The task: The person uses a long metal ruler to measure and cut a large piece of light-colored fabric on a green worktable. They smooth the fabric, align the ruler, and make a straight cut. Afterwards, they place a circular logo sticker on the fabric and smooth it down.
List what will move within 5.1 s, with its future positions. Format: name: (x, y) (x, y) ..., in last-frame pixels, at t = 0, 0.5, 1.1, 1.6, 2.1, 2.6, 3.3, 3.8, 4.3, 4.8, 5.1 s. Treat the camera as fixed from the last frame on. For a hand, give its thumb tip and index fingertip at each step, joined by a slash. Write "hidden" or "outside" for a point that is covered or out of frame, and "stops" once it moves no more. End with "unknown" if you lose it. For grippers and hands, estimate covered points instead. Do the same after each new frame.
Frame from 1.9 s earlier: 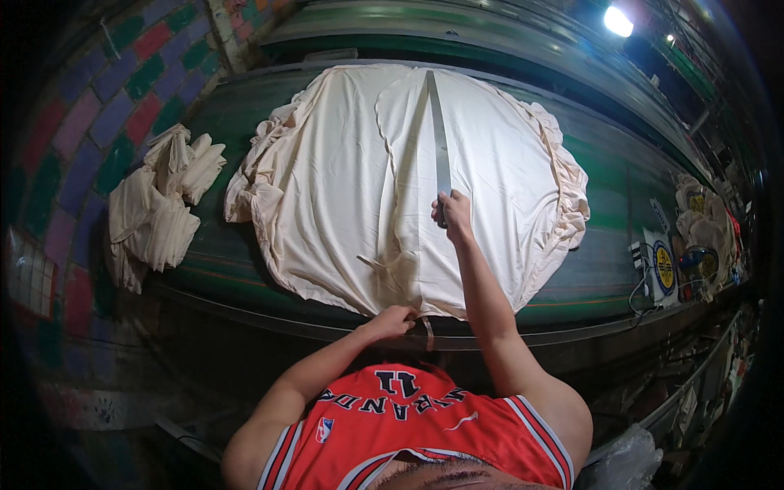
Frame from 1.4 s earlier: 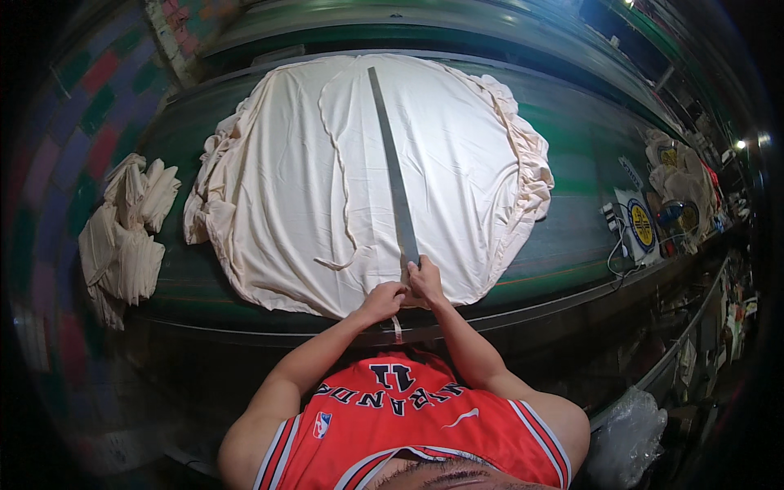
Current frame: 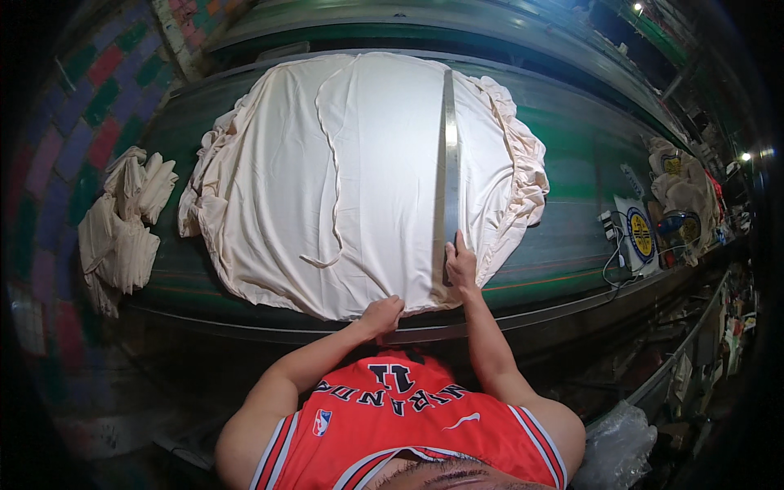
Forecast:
long metal ruler: (452, 157) (370, 161) (371, 167) (399, 168) (360, 171) (423, 168) (417, 164) (423, 172) stops
left hand: (399, 313)/(399, 309) (382, 288)/(384, 285) (390, 232)/(377, 211) (399, 218)/(392, 198) (371, 220)/(364, 200) (419, 218)/(416, 197) (412, 220)/(408, 197) (430, 232)/(418, 210) (432, 236)/(423, 220) (424, 231)/(419, 221) (420, 230)/(417, 221)
right hand: (449, 244)/(459, 230) (391, 270)/(400, 254) (382, 282)/(390, 265) (390, 288)/(400, 262) (366, 288)/(377, 261) (397, 280)/(417, 257) (398, 291)/(416, 264) (414, 295)/(430, 270) (419, 300)/(433, 276) (419, 299)/(432, 276) (416, 299)/(423, 280)

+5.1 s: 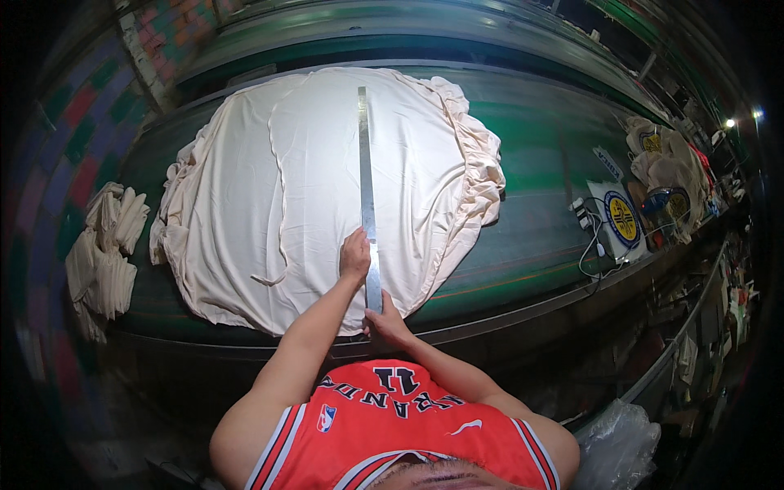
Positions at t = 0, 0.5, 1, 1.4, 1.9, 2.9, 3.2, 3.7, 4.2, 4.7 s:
long metal ruler: (368, 186) (367, 186) (373, 178) (399, 168) (404, 169) (388, 173) (340, 190) (305, 192) (287, 166) (304, 180)
thin cream fabric strip: (282, 186) (282, 186) (282, 186) (282, 186) (282, 186) (282, 186) (272, 178) stops
left hand: (367, 241)/(365, 233) (364, 240)/(365, 234) (361, 242)/(361, 232) (359, 246)/(362, 237) (359, 246)/(361, 238) (279, 256)/(274, 258) (258, 239)/(258, 239) (244, 244)/(245, 244) (225, 239)/(221, 234) (231, 239)/(230, 237)
right hand: (367, 312)/(375, 292) (368, 307)/(371, 298) (383, 281)/(382, 282) (405, 259)/(401, 264) (408, 259)/(404, 263) (394, 260)/(398, 268) (380, 301)/(384, 308) (354, 293)/(362, 297) (334, 246)/(343, 255) (362, 283)/(372, 288)

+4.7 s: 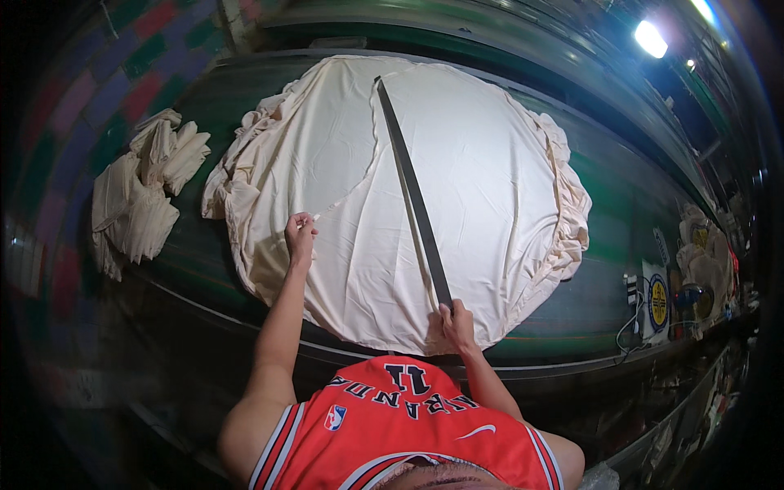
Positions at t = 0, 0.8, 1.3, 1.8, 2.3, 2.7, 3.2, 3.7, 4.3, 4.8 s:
long metal ruler: (412, 181) (417, 181) (405, 151) (393, 137) (379, 156) (360, 140) (374, 166) (435, 186) (463, 211) (488, 223)
thin cream fabric strip: (371, 167) (368, 161) (336, 134) (276, 147) hidden hidden hidden hidden hidden hidden
left hand: (310, 218)/(309, 216) (333, 221)/(332, 214) (312, 204)/(314, 200) (253, 207)/(257, 203) (319, 220)/(318, 215) (352, 251)/(353, 249) (358, 262)/(360, 259) (376, 277)/(378, 274) (384, 301)/(387, 299) (413, 316)/(414, 315)
right hand: (442, 305)/(449, 311) (454, 306)/(462, 309) (439, 247)/(445, 252) (419, 219)/(424, 225) (413, 248)/(418, 257) (386, 215)/(390, 224) (408, 260)/(414, 272) (447, 301)/(446, 310) (453, 325)/(450, 334) (467, 343)/(461, 350)

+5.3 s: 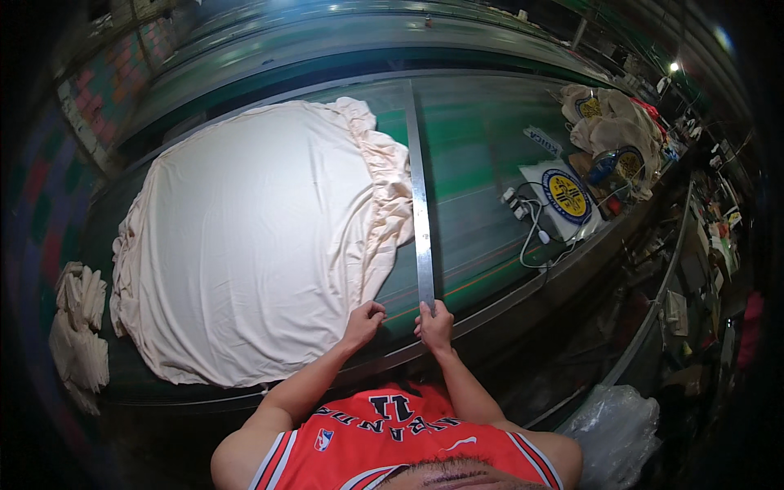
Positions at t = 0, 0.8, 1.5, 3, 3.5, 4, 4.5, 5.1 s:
long metal ruler: (419, 191) (458, 167) (452, 183) stops
left hand: (381, 314)/(383, 311) (431, 294)/(432, 295) (392, 316)/(390, 312) (278, 345)/(277, 337) (277, 382)/(266, 375) (266, 398)/(267, 393) (250, 375)/(248, 371) (223, 379)/(226, 371)
right hand: (422, 303)/(422, 310) (454, 266)/(461, 255) (399, 295)/(395, 290) (332, 323)/(324, 319) (283, 354)/(279, 350) (284, 351)/(280, 345) (282, 354)/(277, 347) (284, 360)/(275, 351)

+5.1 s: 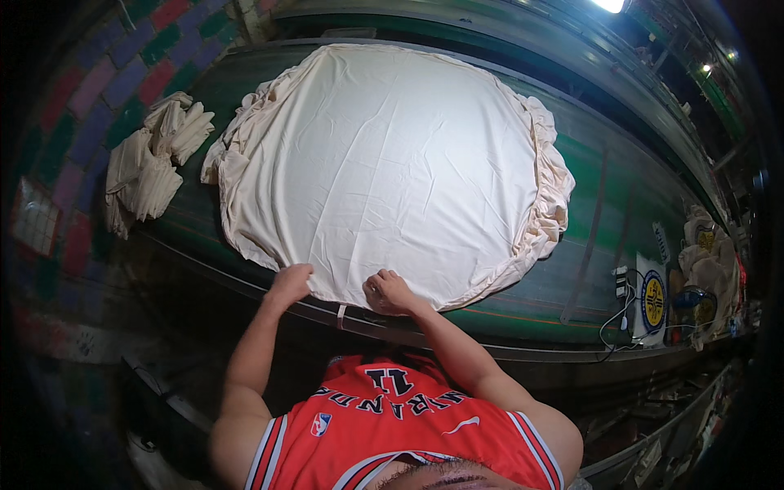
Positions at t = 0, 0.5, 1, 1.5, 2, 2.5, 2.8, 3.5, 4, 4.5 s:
left hand: (303, 280)/(310, 275) (249, 257)/(260, 249) (242, 243)/(248, 239) (238, 250)/(249, 242) (248, 259)/(253, 256) (280, 276)/(285, 266) (315, 297)/(320, 290) (332, 300)/(334, 292) (323, 299)/(328, 297) (322, 298)/(330, 298)
right hand: (373, 294)/(368, 281) (364, 287)/(369, 279) (293, 285)/(292, 272) (297, 284)/(298, 271) (292, 282)/(291, 276) (370, 299)/(368, 285) (382, 316)/(378, 304) (375, 306)/(374, 300) (376, 315)/(374, 309) (375, 314)/(372, 311)

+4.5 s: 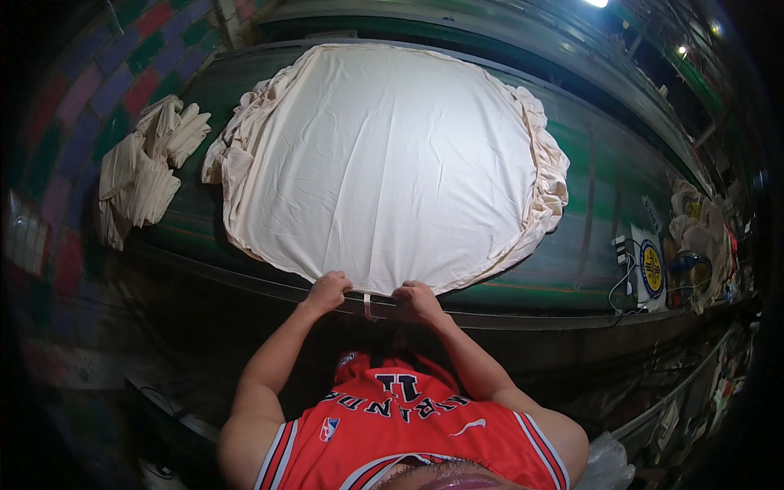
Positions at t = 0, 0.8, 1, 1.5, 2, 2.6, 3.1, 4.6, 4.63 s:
left hand: (343, 290)/(350, 289) (365, 240)/(363, 232) (376, 240)/(373, 220) (354, 220)/(348, 200) (284, 206)/(270, 194) (377, 208)/(376, 189) (323, 168)/(314, 155) (331, 228)/(316, 210) (334, 228)/(319, 211)
right hand: (399, 300)/(396, 297) (390, 252)/(391, 238) (378, 238)/(386, 218) (377, 242)/(386, 223) (377, 241)/(387, 223) (392, 197)/(397, 183) (453, 190)/(465, 180) (441, 248)/(460, 238) (440, 249)/(459, 239)

